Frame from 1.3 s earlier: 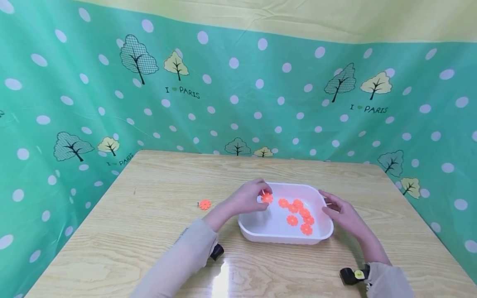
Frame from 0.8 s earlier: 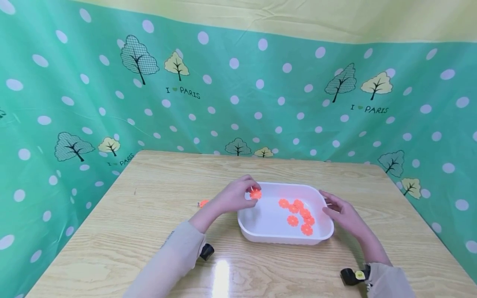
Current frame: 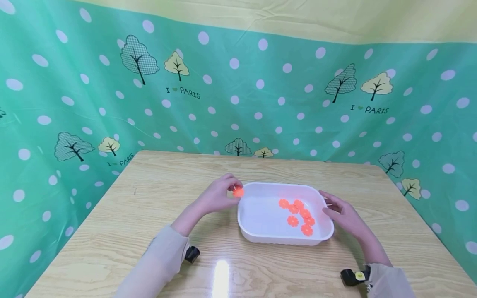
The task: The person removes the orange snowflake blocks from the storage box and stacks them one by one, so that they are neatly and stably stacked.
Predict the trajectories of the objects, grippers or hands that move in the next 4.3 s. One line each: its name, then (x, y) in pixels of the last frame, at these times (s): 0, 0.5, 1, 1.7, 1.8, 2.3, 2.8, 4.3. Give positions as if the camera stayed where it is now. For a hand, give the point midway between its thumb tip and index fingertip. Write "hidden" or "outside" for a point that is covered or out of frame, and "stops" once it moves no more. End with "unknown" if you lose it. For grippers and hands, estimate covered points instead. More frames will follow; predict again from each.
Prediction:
orange snowflake block: (238, 192) (225, 194) (212, 196) (206, 202) stops
left hand: (237, 196) (224, 197) (212, 200) (204, 205) (204, 205) (204, 206) (204, 206) (204, 201)

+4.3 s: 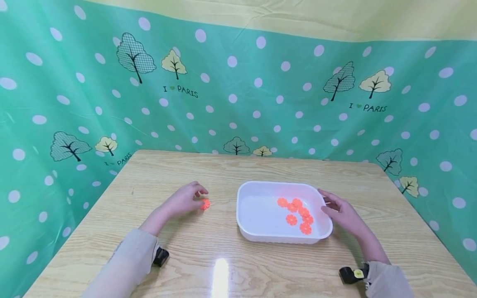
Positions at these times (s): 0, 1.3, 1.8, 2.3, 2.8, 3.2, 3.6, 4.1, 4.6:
left hand: (202, 200) (247, 189) (267, 198) (279, 207) (287, 216) (288, 223) (286, 225) (291, 226) (287, 226)

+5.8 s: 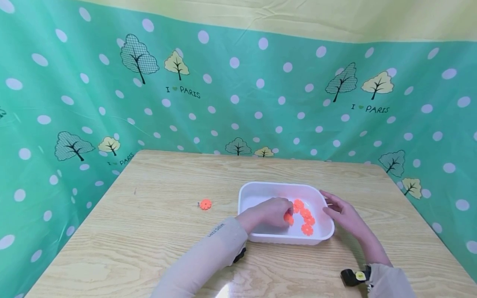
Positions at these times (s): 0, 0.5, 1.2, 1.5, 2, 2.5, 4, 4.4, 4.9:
orange snowflake block: (288, 219) (287, 215) (281, 206) (278, 206) (269, 202) (258, 197) (219, 193) (211, 197) (207, 199)
left hand: (287, 221) (287, 219) (281, 210) (278, 210) (269, 206) (258, 200) (218, 196) (211, 200) (206, 202)

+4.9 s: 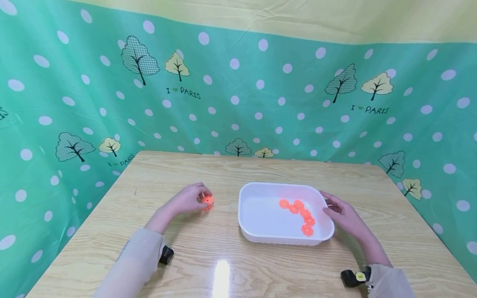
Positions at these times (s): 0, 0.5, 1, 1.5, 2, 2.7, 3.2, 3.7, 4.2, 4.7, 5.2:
left hand: (206, 203) (206, 205) (204, 206) (204, 207) (210, 199) (246, 191) (270, 198) (287, 214) (301, 225) (309, 231) (308, 236)

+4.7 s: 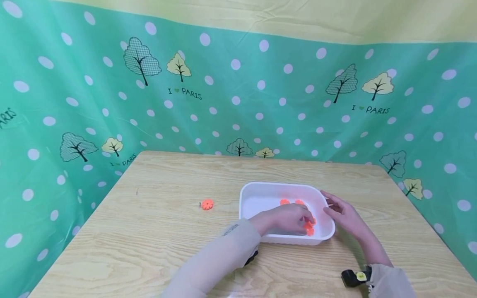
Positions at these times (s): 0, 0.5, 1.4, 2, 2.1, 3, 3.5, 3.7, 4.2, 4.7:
orange snowflake block: (309, 230) (307, 230) (302, 226) (299, 223) (299, 223) (294, 212) (287, 207) (284, 206) (274, 202) (261, 198)
left hand: (309, 231) (309, 235) (302, 232) (297, 228) (296, 228) (293, 216) (286, 211) (284, 210) (274, 206) (261, 201)

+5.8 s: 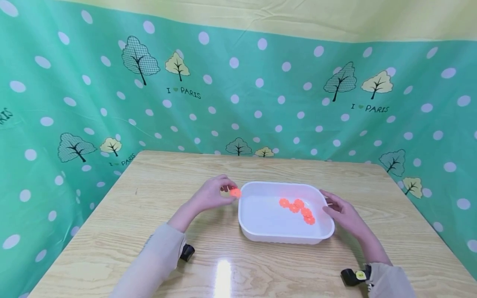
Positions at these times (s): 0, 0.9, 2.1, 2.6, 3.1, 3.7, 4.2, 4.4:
orange snowflake block: (235, 193) (216, 196) (207, 201) (207, 202) (207, 201) (207, 205) (207, 205) hidden
left hand: (233, 196) (213, 199) (204, 205) (204, 206) (205, 203) (222, 193) (241, 190) (248, 192)

